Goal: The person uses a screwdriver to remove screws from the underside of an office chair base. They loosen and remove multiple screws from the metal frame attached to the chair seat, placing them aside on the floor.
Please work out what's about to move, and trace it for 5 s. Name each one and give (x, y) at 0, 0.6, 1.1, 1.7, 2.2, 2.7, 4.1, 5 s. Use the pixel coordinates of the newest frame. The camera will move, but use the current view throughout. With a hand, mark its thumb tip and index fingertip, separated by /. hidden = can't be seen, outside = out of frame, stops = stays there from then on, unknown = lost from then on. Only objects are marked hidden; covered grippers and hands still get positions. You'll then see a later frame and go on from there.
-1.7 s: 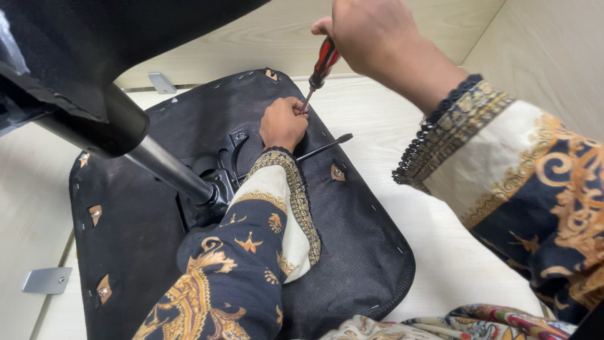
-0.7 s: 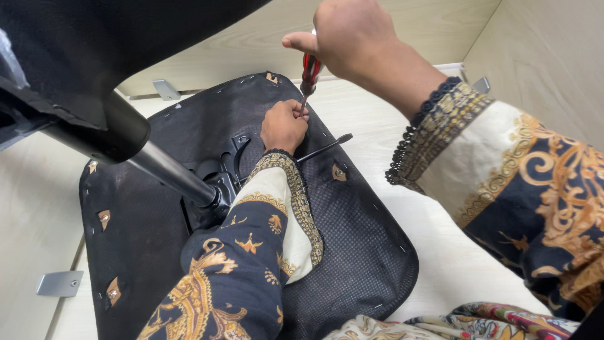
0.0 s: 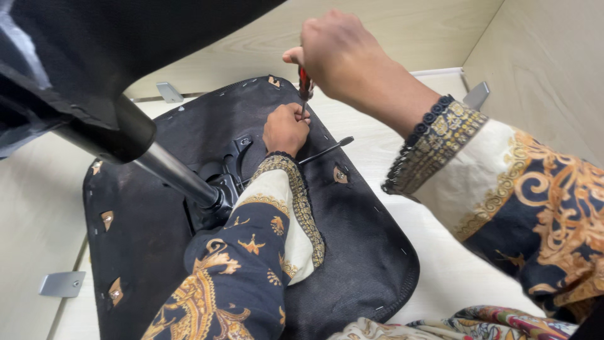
red and black screwdriver: (305, 85) (308, 81) (314, 80) (316, 80) (307, 86) (310, 82) (315, 81) (320, 83)
right hand: (282, 58)/(313, 49) (307, 58)/(309, 43) (312, 73)/(309, 56) (309, 59)/(340, 49) (289, 47)/(318, 51) (327, 77)/(314, 56) (302, 57)/(335, 48) (324, 77)/(319, 54)

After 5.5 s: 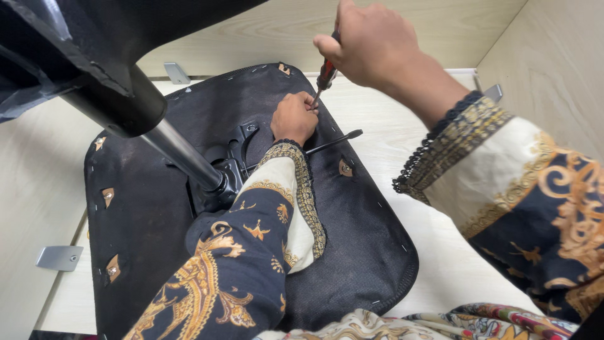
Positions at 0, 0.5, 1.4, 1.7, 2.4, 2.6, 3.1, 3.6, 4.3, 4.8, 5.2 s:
red and black screwdriver: (327, 74) (336, 72) (353, 86) (354, 122) (360, 99) (359, 108) (351, 154) (345, 163) (346, 169) (373, 215) (347, 229)
black office chair seat with base: (232, 187) (232, 187) (232, 187) (232, 187) (239, 196) (237, 203) (227, 246) (227, 255) (222, 235) (203, 307) (224, 317)
small metal screw: (311, 108) (313, 109) (313, 109) (308, 111) (300, 127) stops
left hand: (313, 113)/(313, 108) (314, 114)/(313, 109) (315, 112)/(314, 106) (311, 114)/(308, 101) (311, 133)/(303, 148) (309, 141)/(301, 156) (296, 193)/(291, 197) (290, 203)/(287, 216) (284, 199)/(282, 209) (122, 258)/(65, 284) (34, 294)/outside
right hand: (320, 43)/(348, 33) (329, 46)/(367, 45) (359, 73)/(390, 77) (366, 135)/(374, 139) (343, 128)/(355, 121) (341, 137)/(355, 133) (338, 176)/(338, 178) (334, 192)/(338, 192) (330, 193)/(338, 191) (332, 268)/(330, 192) (339, 253)/(331, 199)

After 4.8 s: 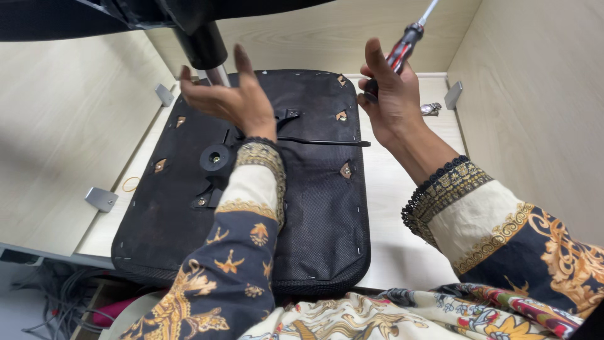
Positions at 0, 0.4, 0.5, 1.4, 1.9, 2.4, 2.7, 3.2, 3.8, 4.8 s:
red and black screwdriver: (406, 45) (395, 13) (400, 10) (381, 42) (383, 72) (385, 79) (400, 85) (403, 98) (385, 114) (358, 139)
black office chair seat with base: (236, 156) (252, 160) (254, 163) (335, 126) (359, 125) (358, 130) (354, 130) (340, 132) (245, 133) (223, 132)
left hand: (237, 49)/(182, 67) (200, 21)/(177, 15) (201, 21)/(176, 18) (355, 19)/(337, 15) (391, 32)/(367, 32) (395, 41)/(370, 43) (389, 47)/(366, 42) (361, 40)/(330, 40) (336, 98)/(313, 89) (334, 118)/(315, 104)
right hand: (376, 48)/(376, 63) outside/(388, 10) outside/(387, 13) (370, 42)/(369, 57) (379, 55)/(376, 67) (385, 65)/(380, 76) (392, 86)/(393, 96) (391, 103)/(395, 109) (361, 120)/(381, 128) (335, 141)/(341, 151)

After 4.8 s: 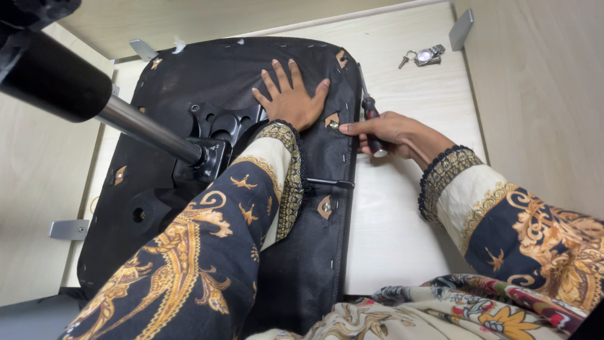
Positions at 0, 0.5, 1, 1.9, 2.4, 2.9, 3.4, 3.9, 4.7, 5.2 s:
red and black screwdriver: (370, 111) (373, 72) (371, 68) (349, 64) (323, 62) (312, 70) (311, 67) (314, 65) (369, 31) outside
black office chair seat with base: (217, 165) (220, 161) (222, 160) (222, 152) stops
small metal screw: (403, 62) (403, 62) (403, 62) hidden hidden (371, 72) (338, 53) hidden hidden (353, 51)
left hand: (326, 83)/(290, 61) (335, 103)/(304, 71) (338, 99)/(306, 66) (338, 43)/(350, 60) (320, 41)/(332, 57) (323, 67)/(324, 72) (324, 73)/(321, 68) (326, 63)/(324, 67) (347, 28)/(361, 39) (368, 53)/(351, 45)
right hand: (344, 132)/(355, 137) (348, 91)/(356, 95) (349, 89)/(361, 94) (368, 74)/(359, 67) (392, 76)/(397, 69) (374, 66)/(377, 62) (347, 54)/(339, 49) (352, 58)/(343, 52) (359, 46)/(363, 19) outside

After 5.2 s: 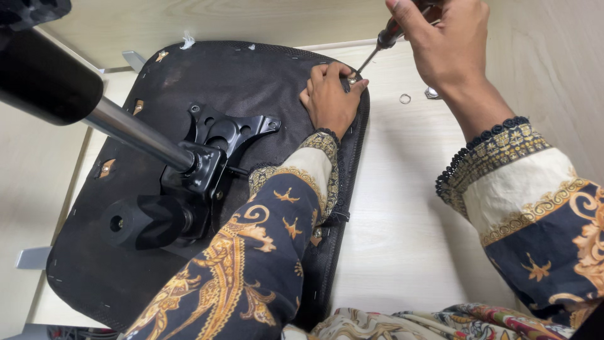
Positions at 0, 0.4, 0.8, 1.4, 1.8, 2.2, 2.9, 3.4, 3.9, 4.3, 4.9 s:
red and black screwdriver: (389, 35) (378, 33) (372, 29) (369, 28) (373, 32) (377, 27) (367, 35) (371, 32) (366, 38) (366, 39) (372, 37)
right hand: outside/(393, 4) outside/(383, 6) (361, 4)/outside (360, 5)/(375, 2) (361, 5)/(379, 6) (378, 3)/outside (365, 16)/(374, 13) (369, 9)/(384, 4) (359, 27)/(372, 14) (358, 25)/(371, 3) (371, 24)/(375, 1)

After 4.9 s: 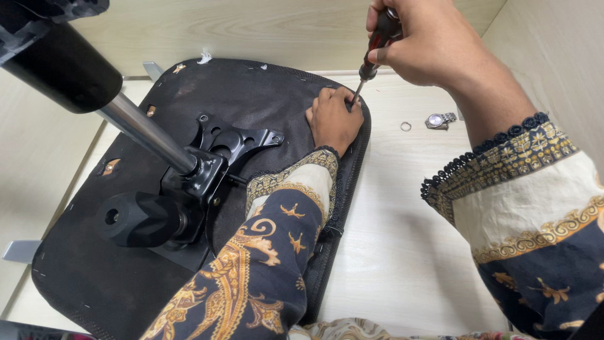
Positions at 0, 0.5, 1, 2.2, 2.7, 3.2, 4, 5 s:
red and black screwdriver: (372, 60) (376, 55) (382, 63) (383, 61) (391, 58) (383, 57) (389, 63) (388, 62)
right hand: (371, 49)/(375, 30) (378, 42)/(386, 25) (386, 49)/(392, 42) (378, 15)/(396, 37) outside/(426, 30) (399, 8)/(407, 23) (390, 21)/(418, 41) (408, 1)/(418, 29)

